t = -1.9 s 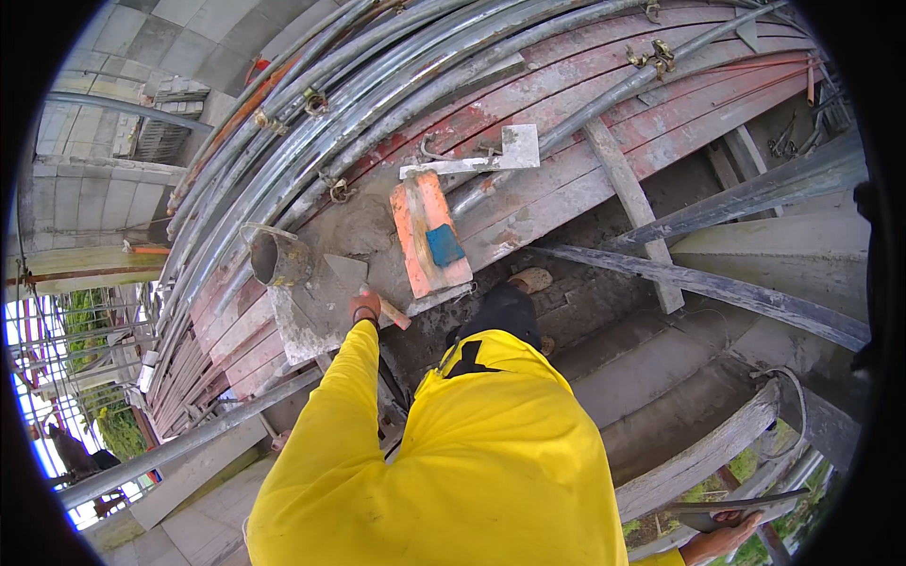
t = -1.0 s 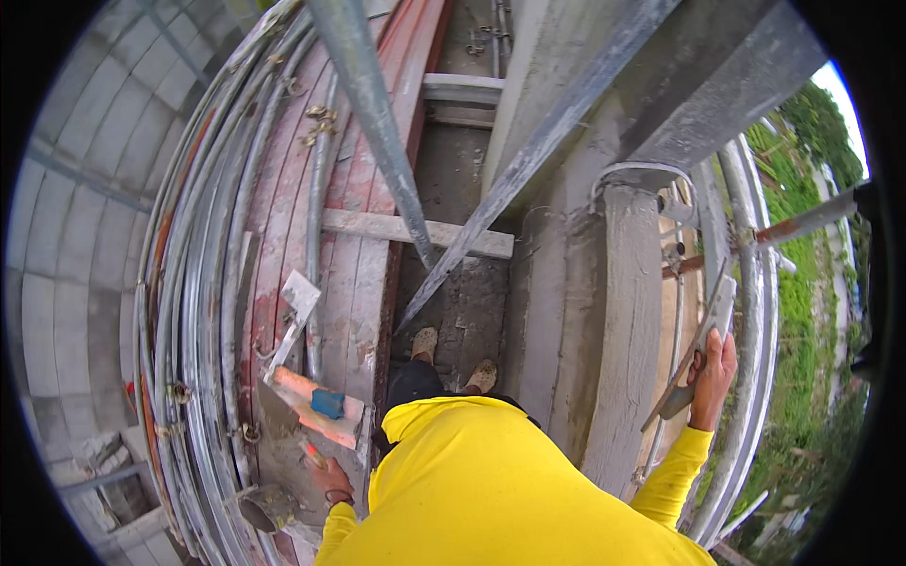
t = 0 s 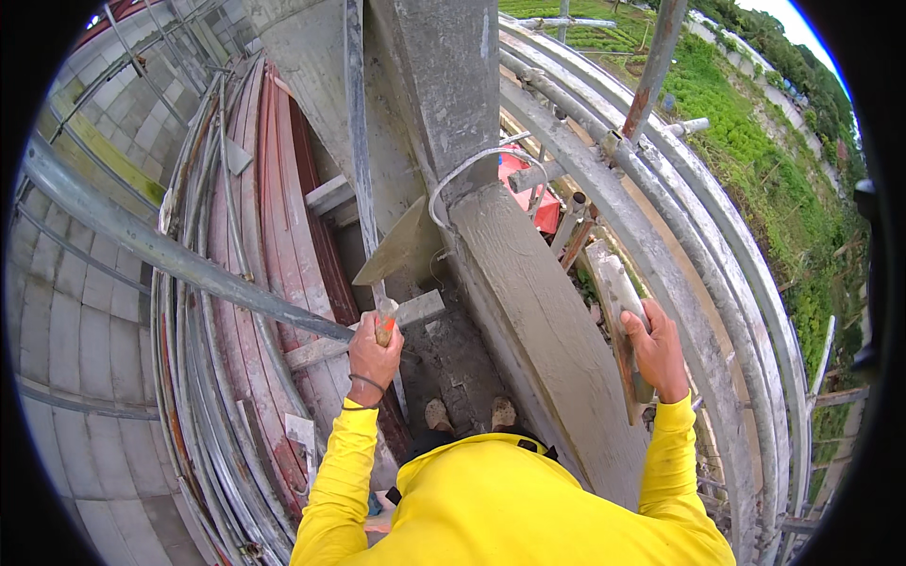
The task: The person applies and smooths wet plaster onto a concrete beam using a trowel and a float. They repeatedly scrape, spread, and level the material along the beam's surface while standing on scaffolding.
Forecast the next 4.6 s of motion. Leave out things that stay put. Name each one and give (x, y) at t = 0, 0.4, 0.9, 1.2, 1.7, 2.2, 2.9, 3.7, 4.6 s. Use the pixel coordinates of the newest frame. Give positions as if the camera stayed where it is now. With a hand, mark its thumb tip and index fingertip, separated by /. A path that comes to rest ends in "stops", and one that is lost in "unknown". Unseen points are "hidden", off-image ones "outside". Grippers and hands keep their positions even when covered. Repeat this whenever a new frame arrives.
pointed trowel with orange handle: (394, 263) (442, 173) (450, 227) (490, 275) (494, 268) (441, 200) (446, 199) (456, 200) (458, 200)
rectangular plastering float: (621, 325) (650, 351) (665, 393) (665, 398) (660, 396) (656, 412) (655, 412) (654, 416) (653, 423)
white cable loop: (478, 156) (478, 156) (515, 226) (549, 269) (542, 271) stops
left hand: (396, 329)/(382, 316) (431, 211)/(422, 197) (458, 248)/(441, 238) (467, 289)/(457, 267) (466, 290)/(457, 270) (418, 243)/(411, 217) (428, 239)/(419, 215) (437, 241)/(431, 215) (439, 244)/(433, 219)
right hand: (625, 312)/(637, 319) (657, 347)/(662, 353) (675, 384)/(674, 392) (674, 394)/(671, 403) (673, 390)/(668, 396) (670, 405)/(663, 412) stops

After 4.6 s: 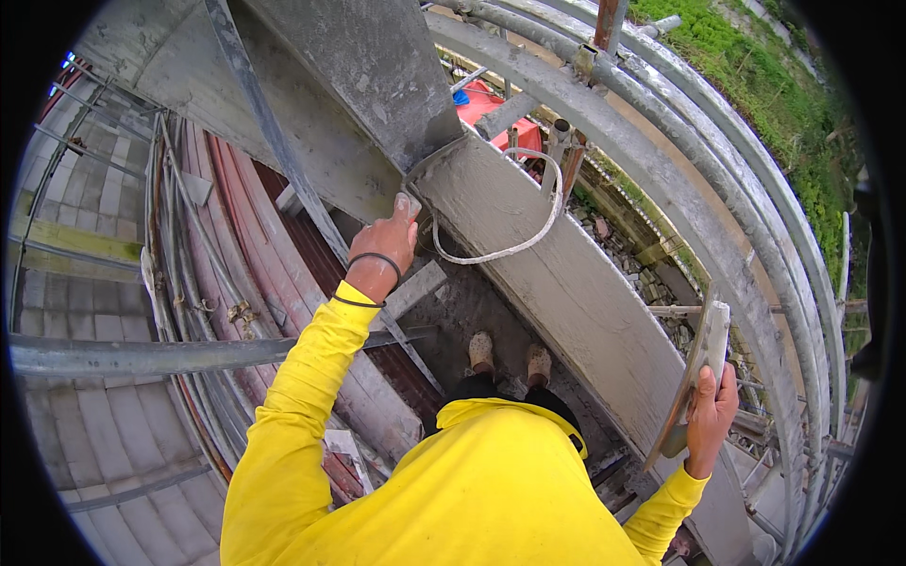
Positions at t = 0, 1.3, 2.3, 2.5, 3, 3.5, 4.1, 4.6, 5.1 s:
pointed trowel with orange handle: (423, 166) (420, 169) (585, 307) (596, 299) (460, 220) (413, 170) (461, 209) (388, 342) (318, 495)
rectangular plastering float: (697, 379) (701, 372) (708, 369) (706, 375) (705, 383) (703, 373) (715, 338) (752, 343) (631, 165)
left hand: (416, 222)/(402, 194) (427, 229)/(416, 199) (506, 339)/(511, 297) (505, 336)/(514, 298) (443, 284)/(429, 243) (409, 233)/(395, 205) (463, 287)/(452, 259) (491, 359)/(487, 336) (408, 470)/(407, 477)
right hand: (710, 365)/(702, 369) (716, 359)/(710, 367) (723, 363)/(714, 367) (719, 367)/(712, 369) (720, 372)/(712, 375) (719, 360)/(711, 367) (731, 330)/(722, 334) (778, 329)/(773, 326) (667, 147)/(649, 153)

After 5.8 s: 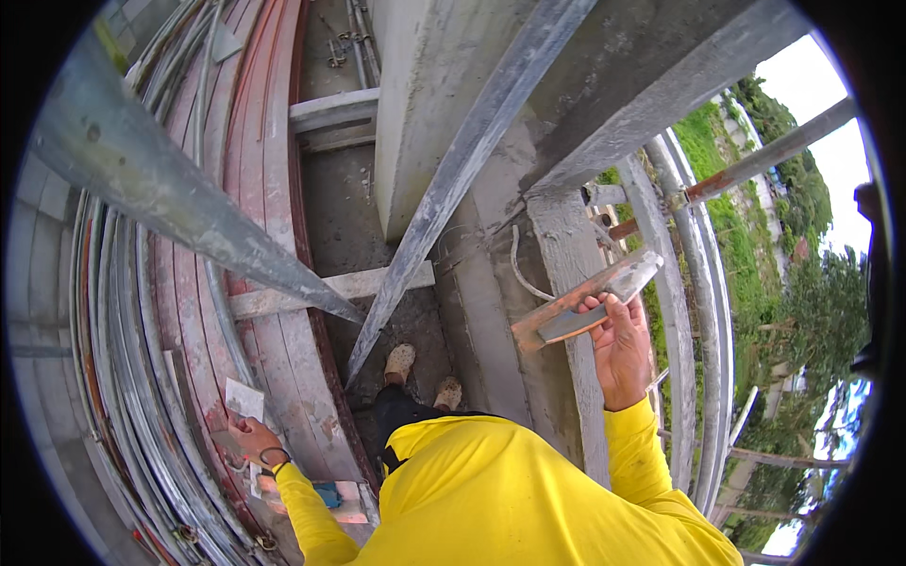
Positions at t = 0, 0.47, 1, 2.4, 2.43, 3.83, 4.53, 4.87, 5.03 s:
rectangular plastering float: (587, 301) (560, 276) (517, 299) (426, 382) (428, 381) (464, 273) (527, 213) (531, 208) (523, 215)
long metal straightedge bar: (460, 170) (460, 170) (460, 170) (519, 83) (521, 80) (468, 52) (552, 6) stops
left hand: (250, 416)/(241, 411) (514, 328)/(531, 270) (515, 312)/(515, 283) (400, 409)/(395, 380) (401, 407)/(397, 378) (441, 283)/(440, 259) (506, 216)/(526, 199) stops
right hand: (615, 298)/(617, 284) (537, 300)/(551, 279) (535, 146)/(540, 139) unknown

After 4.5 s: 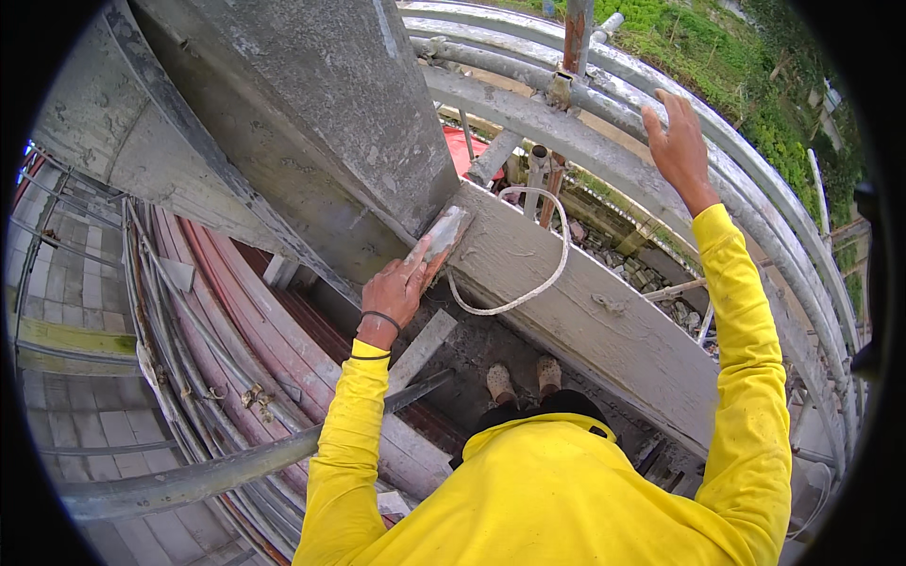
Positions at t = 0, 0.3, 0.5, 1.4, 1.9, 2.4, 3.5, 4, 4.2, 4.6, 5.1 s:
rectangular plastering float: (436, 248) (438, 238) (434, 253) (460, 268) (440, 250) (442, 244) (469, 248) (445, 237) (445, 239) (450, 227) (463, 252)
left hand: (421, 268)/(425, 238) (417, 267)/(422, 237) (416, 271)/(422, 241) (435, 292)/(439, 262) (424, 274)/(429, 240) (428, 274)/(436, 237) (458, 283)/(466, 238) (431, 265)/(438, 228) (427, 269)/(435, 233) (432, 255)/(437, 223) (449, 281)/(457, 243)
right hand: (646, 108)/(659, 90) (656, 162)/(676, 133) (657, 167)/(677, 138) (664, 167)/(680, 136) stops

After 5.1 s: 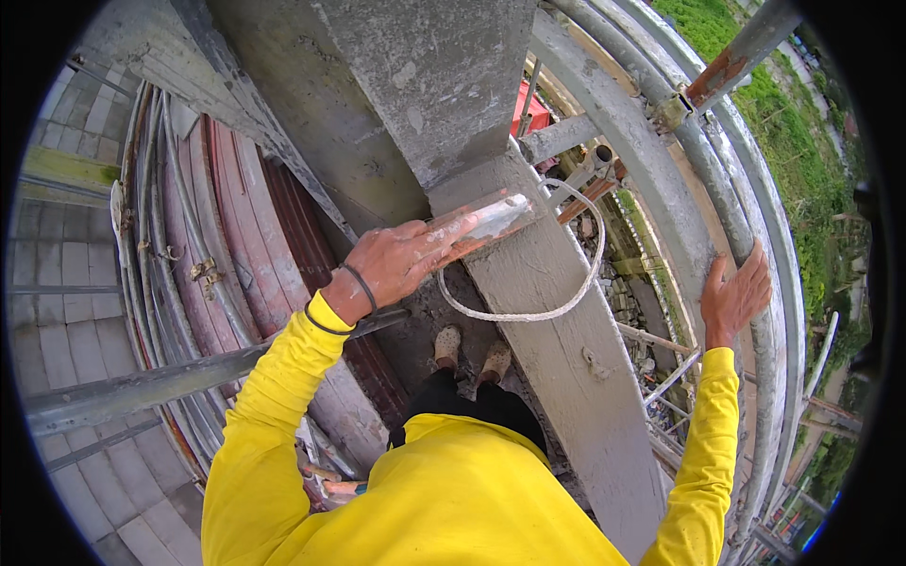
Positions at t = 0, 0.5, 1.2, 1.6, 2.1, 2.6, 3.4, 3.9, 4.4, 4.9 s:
rectangular plastering float: (471, 231) (466, 301) (412, 356) (431, 365) (481, 332) (463, 311) (454, 303) (460, 317) (473, 323) (502, 344)
white cable loop: (569, 306) (569, 306) (569, 306) (547, 293) (464, 139) (473, 129) (479, 122) (476, 125) (464, 135) (461, 142)
left hand: (440, 256)/(469, 218) (435, 334)/(429, 280) (395, 354)/(406, 347) (415, 360)/(429, 358) (466, 334)/(482, 329) (448, 304)/(464, 308) (429, 287)/(444, 299) (441, 310)/(453, 315) (458, 314)/(471, 312) (485, 335)/(498, 338)
right hand: (726, 256)/(760, 237) (732, 255)/(765, 239) (610, 294)/(589, 273) (603, 275)/(598, 256) (534, 118)/(541, 108) (519, 121)/(531, 110) (507, 120)/(520, 114) (511, 117)/(525, 112) (522, 117)/(529, 106) (540, 112)/(546, 102)

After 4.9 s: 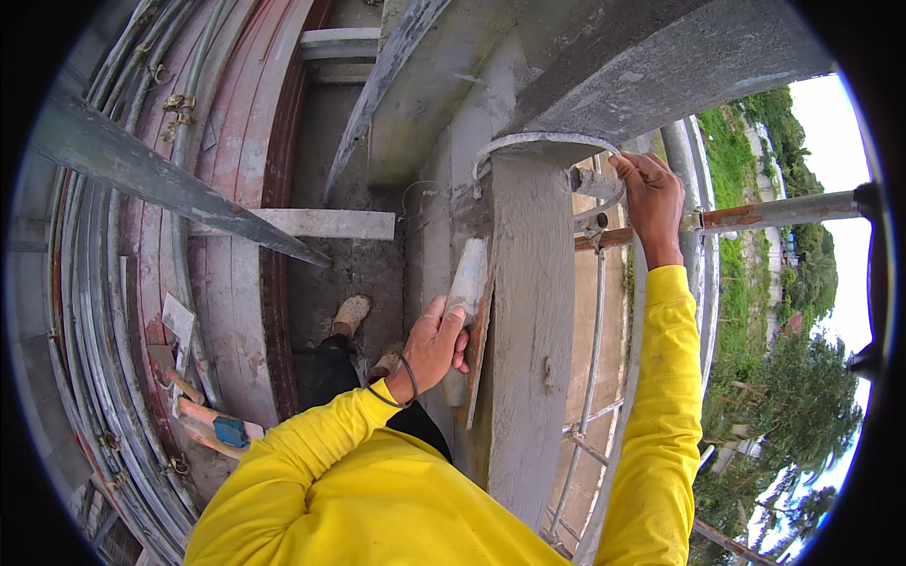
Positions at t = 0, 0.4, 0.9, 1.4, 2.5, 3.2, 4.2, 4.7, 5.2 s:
rectangular plastering float: (471, 323) (478, 272) (481, 265) (478, 274) (468, 221) (485, 193) (511, 399) (518, 323) (507, 403)
white cable loop: (559, 137) (556, 136) (554, 136) (556, 136) (585, 127) stops
left hand: (462, 307)/(466, 317) (470, 254)/(476, 265) (473, 248)/(482, 254) (470, 257)/(473, 269) (475, 215)/(464, 195) (500, 190)/(488, 168) (499, 402)/(500, 380) (496, 323)/(503, 296) (491, 409)/(499, 385)
right hand: (618, 159)/(622, 156) (616, 157)/(622, 154) (618, 158)/(623, 152) (620, 158)/(625, 155) (644, 332)/(657, 308) (427, 508)/(428, 504) (383, 477)/(385, 474) (383, 479)/(383, 474) (398, 483)/(393, 480)

